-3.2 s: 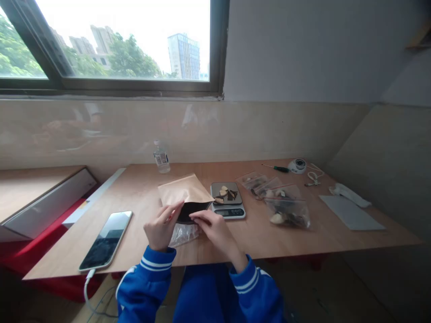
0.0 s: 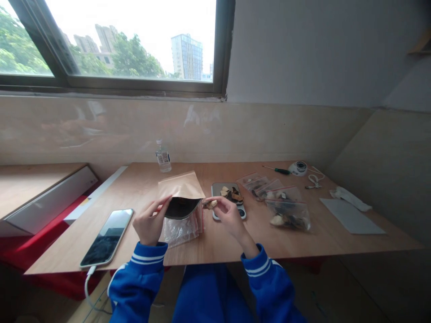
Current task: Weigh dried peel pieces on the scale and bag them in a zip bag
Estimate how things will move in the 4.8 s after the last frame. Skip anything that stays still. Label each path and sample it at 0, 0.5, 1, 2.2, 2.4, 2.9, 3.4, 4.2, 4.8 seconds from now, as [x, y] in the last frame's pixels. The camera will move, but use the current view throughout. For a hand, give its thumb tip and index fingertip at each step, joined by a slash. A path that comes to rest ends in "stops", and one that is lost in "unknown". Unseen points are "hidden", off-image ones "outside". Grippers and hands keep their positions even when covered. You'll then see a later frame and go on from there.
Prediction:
tan dried peel piece: [210, 205] [220, 188] [218, 190] hidden hidden hidden hidden hidden hidden
left hand: [170, 201]/[169, 196] [172, 202]/[171, 197] [171, 202]/[171, 197] [177, 209]/[178, 203] [178, 209]/[179, 204] [184, 212]/[185, 206] [184, 212]/[185, 206] [181, 206]/[182, 201] [184, 208]/[184, 202]
right hand: [212, 205]/[207, 201] [223, 187]/[220, 185] [222, 188]/[219, 189] [176, 215]/[173, 214] [179, 214]/[175, 212] [183, 210]/[175, 204] [189, 207]/[182, 202] [213, 209]/[208, 206] [189, 214]/[180, 207]

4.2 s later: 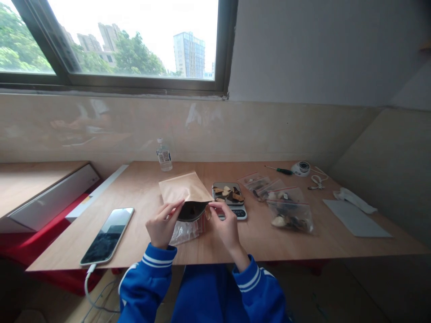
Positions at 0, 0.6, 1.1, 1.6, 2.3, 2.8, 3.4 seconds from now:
dark dried peel piece: hidden hidden hidden [201, 247] [203, 245] [233, 204] [234, 194]
right hand: [213, 208]/[209, 206] [189, 213]/[180, 206] [196, 218]/[187, 217] [207, 222]/[197, 219] [204, 254]/[202, 252] [234, 208]/[233, 207] [236, 198]/[232, 194]

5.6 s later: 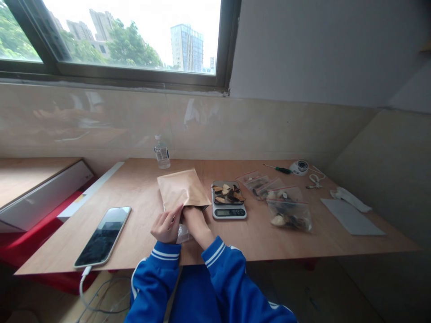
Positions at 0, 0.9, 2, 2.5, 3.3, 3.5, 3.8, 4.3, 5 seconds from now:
brown kraft paper pouch: [182, 190] [183, 190] [183, 191] [180, 188] [174, 188] stops
left hand: [179, 210]/[181, 204] [179, 209]/[180, 203] [180, 209]/[180, 203] [173, 205]/[173, 200] [160, 205]/[158, 202] [161, 205]/[159, 202] stops
right hand: [174, 211]/[174, 210] [239, 204]/[237, 208] [235, 240]/[229, 239] [242, 241]/[237, 239] [262, 222]/[256, 219] [252, 216]/[247, 210] [232, 203]/[229, 197] [232, 201]/[229, 197] [250, 208]/[245, 202]

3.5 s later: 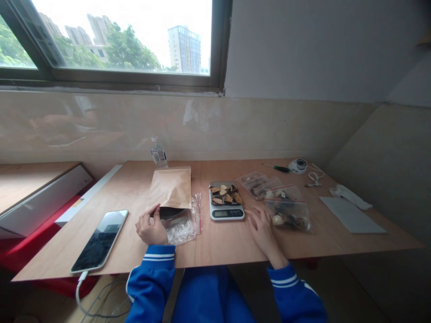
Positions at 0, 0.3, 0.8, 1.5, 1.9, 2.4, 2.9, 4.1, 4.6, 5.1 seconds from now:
right hand: [250, 217]/[245, 210] [230, 204]/[227, 198] [230, 201]/[227, 197] [248, 209]/[243, 202] [237, 200]/[234, 197] [230, 188]/[229, 189] [232, 185]/[228, 185] [215, 192]/[212, 194] [230, 187]/[227, 184] [232, 182]/[232, 184]

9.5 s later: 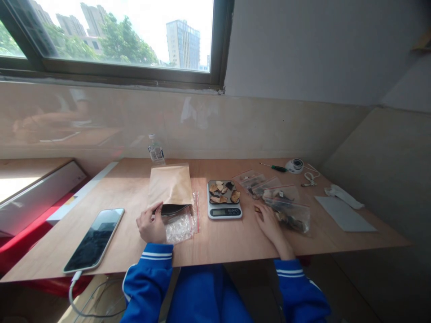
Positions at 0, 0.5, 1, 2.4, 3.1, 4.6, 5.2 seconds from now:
brown dried peel strip: hidden hidden hidden hidden hidden [209, 190] [202, 196]
left hand: [159, 206]/[159, 202] [159, 206]/[159, 202] [160, 205]/[159, 202] [196, 220]/[190, 210] [194, 221]/[192, 214] [189, 220]/[190, 219] [171, 201]/[170, 189]
right hand: [257, 212]/[253, 205] [256, 211]/[252, 205] [234, 186]/[232, 181] [258, 225]/[251, 225] [231, 192]/[228, 188] [217, 188]/[213, 191] [206, 194]/[206, 192]

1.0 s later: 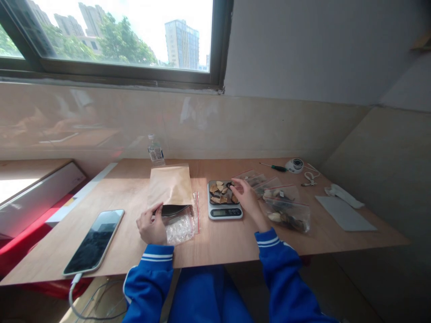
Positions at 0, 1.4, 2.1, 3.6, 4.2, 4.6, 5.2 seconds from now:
brown kraft paper pouch: [170, 188] [170, 185] [170, 185] [170, 185] [170, 185] [167, 185] [170, 177]
brown dried peel strip: hidden hidden hidden [209, 191] [202, 197] [198, 198] hidden
left hand: [160, 206]/[159, 203] [197, 221]/[191, 211] [195, 222]/[193, 215] [190, 221]/[191, 220] [171, 202]/[171, 190] [160, 200]/[163, 189] [155, 169]/[153, 167]
right hand: [235, 187]/[233, 182] [259, 226]/[252, 226] [232, 192]/[229, 189] [218, 188]/[214, 192] [206, 195]/[206, 193] [199, 195]/[197, 198] [227, 185]/[219, 185]

